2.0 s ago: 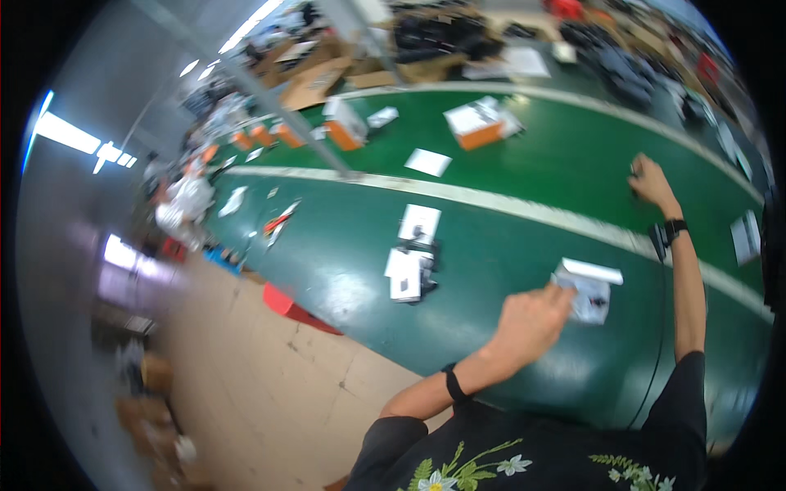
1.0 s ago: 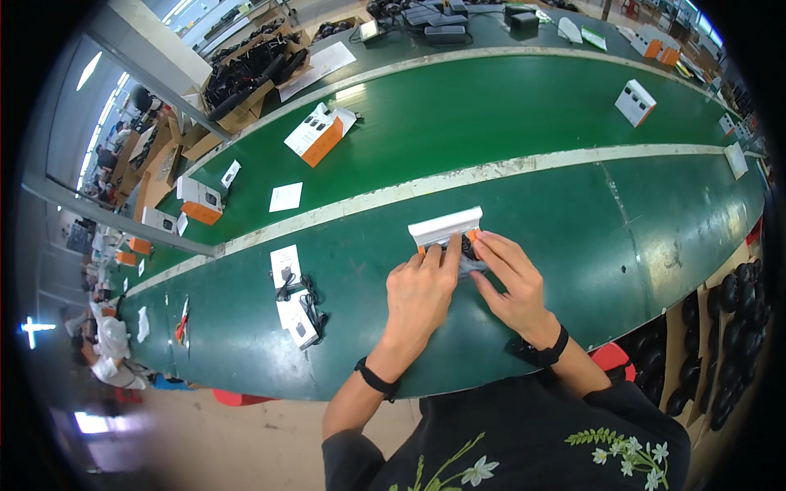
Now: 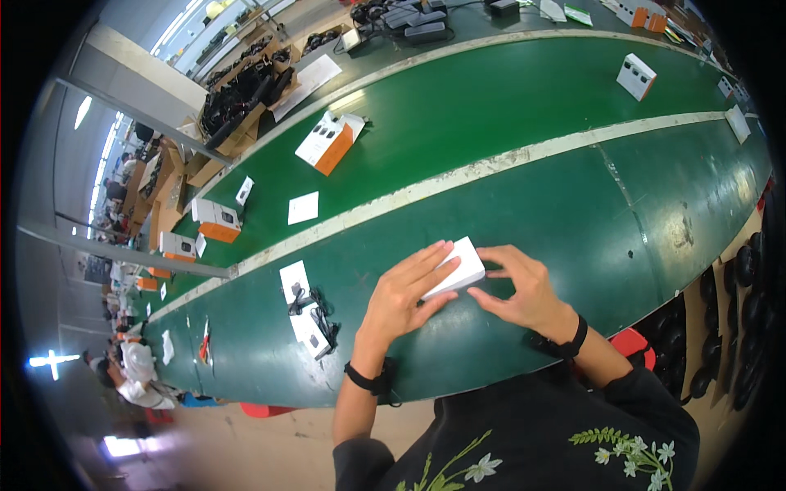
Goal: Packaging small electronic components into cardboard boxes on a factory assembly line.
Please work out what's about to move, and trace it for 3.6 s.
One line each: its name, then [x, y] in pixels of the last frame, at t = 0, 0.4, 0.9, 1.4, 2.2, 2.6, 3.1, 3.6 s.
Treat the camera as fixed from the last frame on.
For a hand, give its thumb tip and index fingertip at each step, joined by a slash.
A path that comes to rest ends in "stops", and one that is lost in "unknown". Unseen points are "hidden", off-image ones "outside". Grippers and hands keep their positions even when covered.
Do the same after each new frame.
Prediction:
white and orange box: [452, 269] [457, 275] [451, 273] [463, 243] [580, 72] stops
white and orange box: [327, 144] [327, 144] [327, 144] [327, 144] [464, 141] [506, 266] stops
white instruction leaflet: [303, 207] [303, 207] [303, 207] [303, 207] [303, 207] [374, 172] [363, 183] [484, 336]
left hand: [457, 297]/[461, 260] [460, 302]/[474, 263] [448, 306]/[458, 275] [453, 276]/[462, 237] [494, 179]/[413, 157] [379, 174]/[349, 160] [361, 194]/[359, 169] [508, 346]/[517, 327]
right hand: [478, 285]/[476, 249] [486, 298]/[473, 258] [481, 291]/[457, 262] [479, 263]/[456, 228] [497, 198]/[501, 133] [522, 277]/[515, 225] [548, 263]/[544, 220] [542, 297]/[500, 254]

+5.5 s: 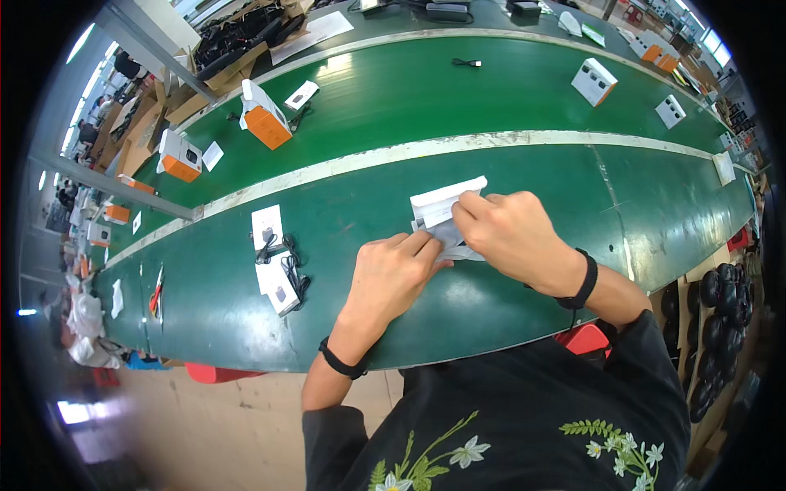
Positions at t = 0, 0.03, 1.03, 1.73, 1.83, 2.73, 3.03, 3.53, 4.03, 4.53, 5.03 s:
white and orange box: [450, 223] [450, 223] [453, 221] [439, 224] [447, 220] [445, 217] [436, 218] [444, 222] [446, 223] [541, 64] [550, 62]
white and orange box: [264, 117] [264, 117] [264, 117] [264, 117] [264, 117] [264, 117] [264, 117] [264, 117] [264, 117] [354, 91] [398, 231]
coiled black USB cable: [465, 63] [465, 63] [465, 63] [504, 82] [523, 114] hidden hidden hidden hidden hidden hidden
white instruction leaflet: [302, 95] [302, 95] [302, 95] [302, 95] [302, 95] [302, 95] [302, 95] [302, 95] [302, 95] [302, 95] [391, 62]
left hand: [448, 264]/[436, 252] [447, 264]/[435, 252] [437, 251]/[434, 233] [430, 240]/[426, 219] [432, 239]/[426, 221] [425, 240]/[438, 215] [419, 216]/[410, 165] [437, 252]/[455, 225] [433, 266]/[454, 222] [360, 123]/[329, 88] [436, 249]/[365, 230]
right hand: [478, 229]/[474, 218] [475, 227]/[471, 218] [488, 141]/[486, 140] [513, 97]/[508, 79] [522, 132]/[523, 105] [458, 249]/[460, 218] [461, 243]/[459, 223] [477, 255]/[469, 225] [456, 256]/[462, 227] [538, 68]/[556, 48] [394, 73]/[403, 58]

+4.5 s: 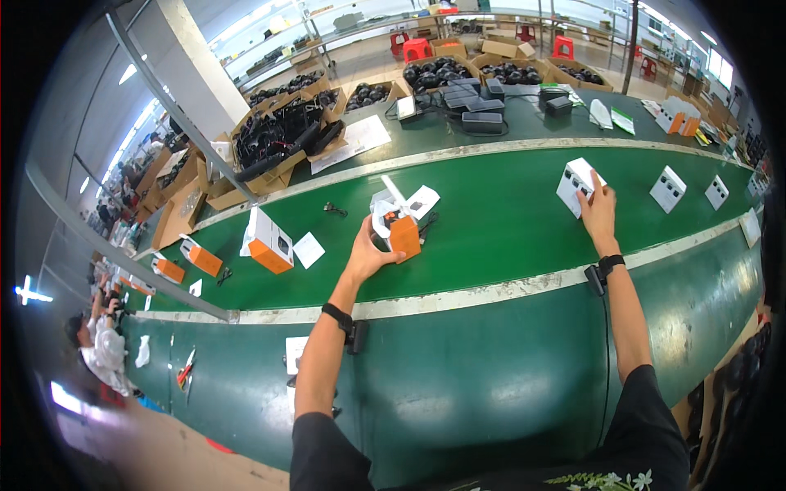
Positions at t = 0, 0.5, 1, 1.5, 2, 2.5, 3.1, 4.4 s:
white and orange box: [397, 227] [434, 388] [408, 422] [386, 440] [353, 436] [316, 434] [315, 412] [292, 401]
coiled black USB cable: [427, 226] [427, 226] [427, 226] [427, 226] [427, 226] [427, 226] [427, 226] [351, 365]
white instruction leaflet: [422, 201] [434, 195] [426, 473] [389, 430] [359, 424] hidden hidden hidden
left hand: [402, 260]/[372, 215] [469, 397]/[403, 375] [431, 401]/[420, 370] [428, 400]/[417, 388] [419, 399]/[398, 389] [400, 408]/[389, 392] [383, 409]/[371, 398] [350, 399]/[341, 387]
right hand: [576, 190]/[593, 165] [435, 197]/[444, 179] [496, 380]/[472, 377] [459, 373]/[445, 355] [441, 374]/[432, 360] [414, 371]/[415, 366] [392, 383]/[399, 379] [383, 379]/[378, 367]

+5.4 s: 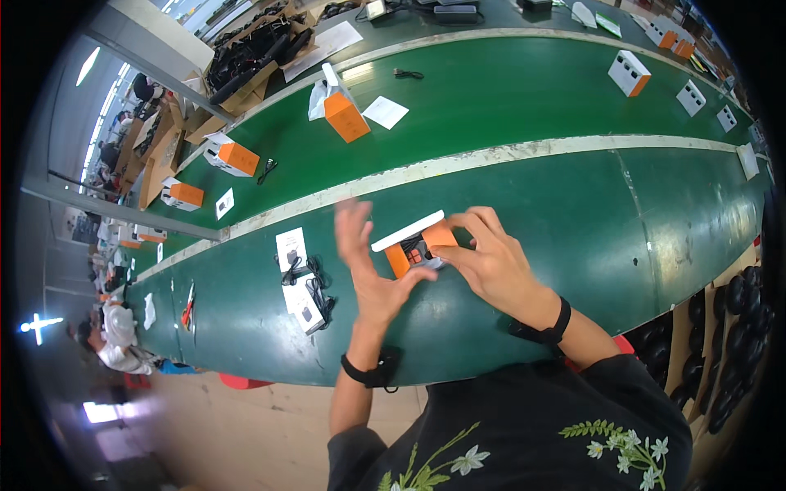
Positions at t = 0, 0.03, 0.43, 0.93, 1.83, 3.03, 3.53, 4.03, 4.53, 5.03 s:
white and orange box: [415, 245] [416, 245] [415, 247] [405, 254] [377, 259] [552, 63] stops
white and orange box: [343, 107] [343, 107] [343, 107] [343, 107] [343, 107] [341, 269] [337, 266] [351, 269] [318, 255] [318, 255]
coiled black USB cable: [408, 74] [408, 74] [408, 74] [408, 74] [408, 74] hidden [448, 85] [448, 89] [446, 98] [446, 98]
white instruction leaflet: [386, 112] [386, 112] [386, 112] [386, 112] [386, 112] [386, 112] [386, 112] [413, 103] [328, 277] [335, 305]
left hand: [436, 269]/[390, 223] [436, 282]/[391, 223] [420, 280]/[418, 252] [406, 284]/[411, 259] [371, 293]/[362, 286] [393, 277]/[314, 269] [369, 299]/[331, 270] [358, 297]/[342, 262] [341, 292]/[317, 222] [347, 305]/[335, 287]
right hand: [457, 258]/[449, 245] [455, 258]/[447, 246] [447, 260]/[445, 232] [439, 265]/[427, 253] [422, 272]/[395, 269] [421, 56]/[419, 50] [455, 91]/[451, 84] [434, 111]/[441, 95] [401, 273]/[402, 272] [414, 286]/[364, 251]

